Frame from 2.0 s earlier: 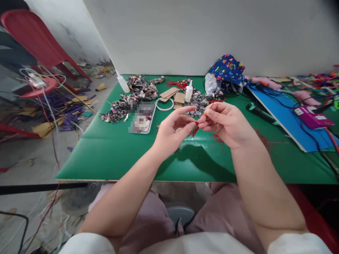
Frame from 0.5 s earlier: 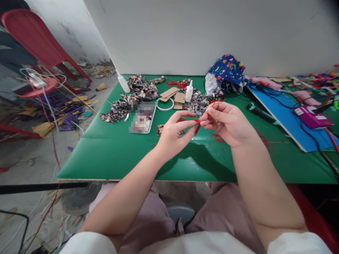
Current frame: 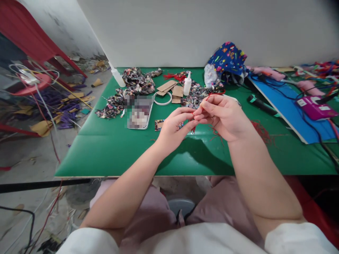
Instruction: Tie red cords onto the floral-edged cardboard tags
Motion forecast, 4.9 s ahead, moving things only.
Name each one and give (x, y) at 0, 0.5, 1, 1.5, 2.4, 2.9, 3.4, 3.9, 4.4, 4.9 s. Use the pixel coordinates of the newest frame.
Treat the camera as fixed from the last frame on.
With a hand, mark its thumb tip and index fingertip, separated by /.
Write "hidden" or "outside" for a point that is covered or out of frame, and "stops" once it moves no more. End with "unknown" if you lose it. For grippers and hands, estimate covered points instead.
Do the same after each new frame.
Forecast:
bunch of red cords: (196, 118) (196, 117) (196, 119) (197, 120) (201, 119) (196, 128) (196, 127) (191, 131) (199, 125) (201, 122)
left hand: (198, 123)/(199, 120) (200, 125)/(200, 126) (198, 127)/(201, 127) (198, 127)/(200, 130) (187, 136)/(185, 138) (203, 132)/(205, 115) (198, 140)/(203, 132) (197, 119)/(203, 129) (200, 126)/(204, 126) (198, 127)/(200, 127)
right hand: (201, 101)/(203, 108) (202, 102)/(204, 107) (202, 104)/(205, 109) (202, 105)/(204, 110) (206, 103)/(211, 107) (197, 113)/(200, 116) (203, 109)/(208, 112) (198, 119)/(200, 120) (206, 114)/(207, 115) (212, 108)/(214, 110)

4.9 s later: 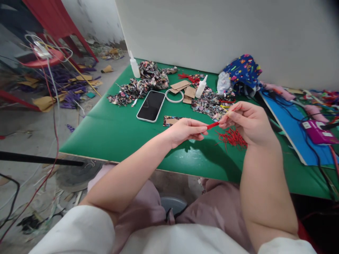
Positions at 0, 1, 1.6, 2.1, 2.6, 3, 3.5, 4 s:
bunch of red cords: (213, 125) (213, 126) (216, 122) (218, 117) (218, 116) (217, 116) (215, 115) (209, 116)
left hand: (209, 129)/(210, 129) (200, 119)/(202, 113) (217, 117)/(221, 128) (212, 123)/(220, 104) (208, 124)/(220, 101) (207, 124)/(218, 100) (204, 121)/(212, 116) (197, 120)/(194, 121)
right hand: (227, 113)/(229, 115) (224, 113)/(224, 116) (216, 115)/(218, 117) (224, 107)/(224, 112) (223, 106)/(223, 110) (222, 106)/(222, 111) (234, 99)/(235, 107) (226, 101)/(229, 108)

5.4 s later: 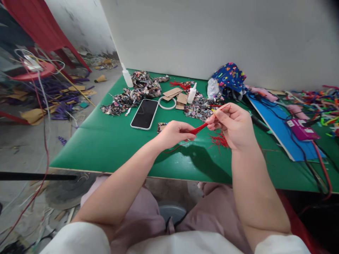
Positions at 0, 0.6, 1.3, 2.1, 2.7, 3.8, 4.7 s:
left hand: (196, 137)/(196, 136) (201, 134)/(203, 129) (198, 136)/(204, 118) (199, 132)/(205, 128) (193, 134)/(193, 139) (183, 122)/(178, 105) (199, 132)/(198, 139)
right hand: (215, 111)/(218, 115) (205, 115)/(209, 119) (205, 115)/(208, 118) (205, 115)/(208, 118) (220, 108)/(223, 113) (213, 112)/(216, 115) (211, 112)/(214, 116)

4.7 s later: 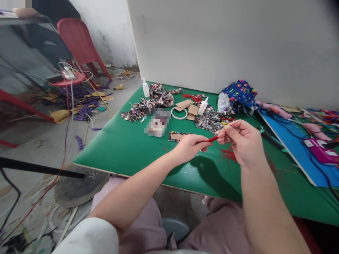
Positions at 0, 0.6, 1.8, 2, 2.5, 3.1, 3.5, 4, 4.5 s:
bunch of red cords: (213, 139) (209, 141) (207, 136) (206, 136) (203, 138) (203, 139) (209, 140) (213, 135) (207, 139)
left hand: (211, 143)/(209, 151) (211, 135)/(220, 132) (205, 137)/(207, 142) (204, 137)/(205, 142) (202, 139)/(204, 145) (202, 141)/(206, 144) (202, 141)/(205, 145) (198, 141)/(203, 129) (201, 143)/(213, 133)
right hand: (225, 126)/(227, 129) (205, 135)/(206, 140) (210, 131)/(210, 134) (209, 131)/(209, 135) (208, 131)/(207, 134) (211, 131)/(211, 135) unknown

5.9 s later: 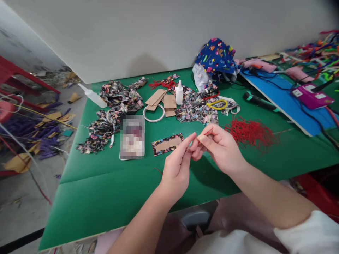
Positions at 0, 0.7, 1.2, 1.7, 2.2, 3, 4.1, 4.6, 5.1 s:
bunch of red cords: (193, 144) (193, 144) (189, 145) (192, 144) (189, 144) (187, 144) (188, 147) (181, 146) (182, 144)
left hand: (190, 152)/(196, 136) (184, 150)/(189, 131) (189, 149)/(191, 135) (190, 147)/(193, 146) (187, 145)/(189, 146) (182, 142)/(184, 143) (190, 146)/(190, 147) (178, 141)/(177, 141) (178, 143)/(177, 141)
right hand: (200, 136)/(202, 141) (203, 130)/(206, 135) (191, 143)/(195, 148) (194, 140)/(199, 143) (188, 144)/(187, 142) (187, 140)/(188, 142) (188, 142)/(186, 144) (183, 148)/(180, 148) (187, 143)/(182, 144)

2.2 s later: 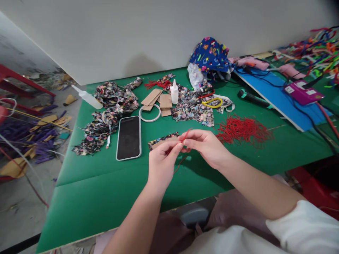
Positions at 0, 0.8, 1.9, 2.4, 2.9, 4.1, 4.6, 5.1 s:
bunch of red cords: (183, 143) (182, 143) (183, 145) (176, 144) (177, 143) stops
left hand: (182, 143)/(184, 144) (177, 140)/(179, 141) (185, 144)/(185, 146) (173, 140)/(172, 140) (173, 142)/(172, 140) (175, 148)/(180, 143) (178, 146)/(179, 141) (177, 145)/(177, 141)
right hand: (183, 142)/(181, 140) (182, 139)/(183, 140) (183, 140)/(181, 142) (178, 146)/(175, 147) (181, 142)/(177, 142) (180, 148)/(178, 145) stops

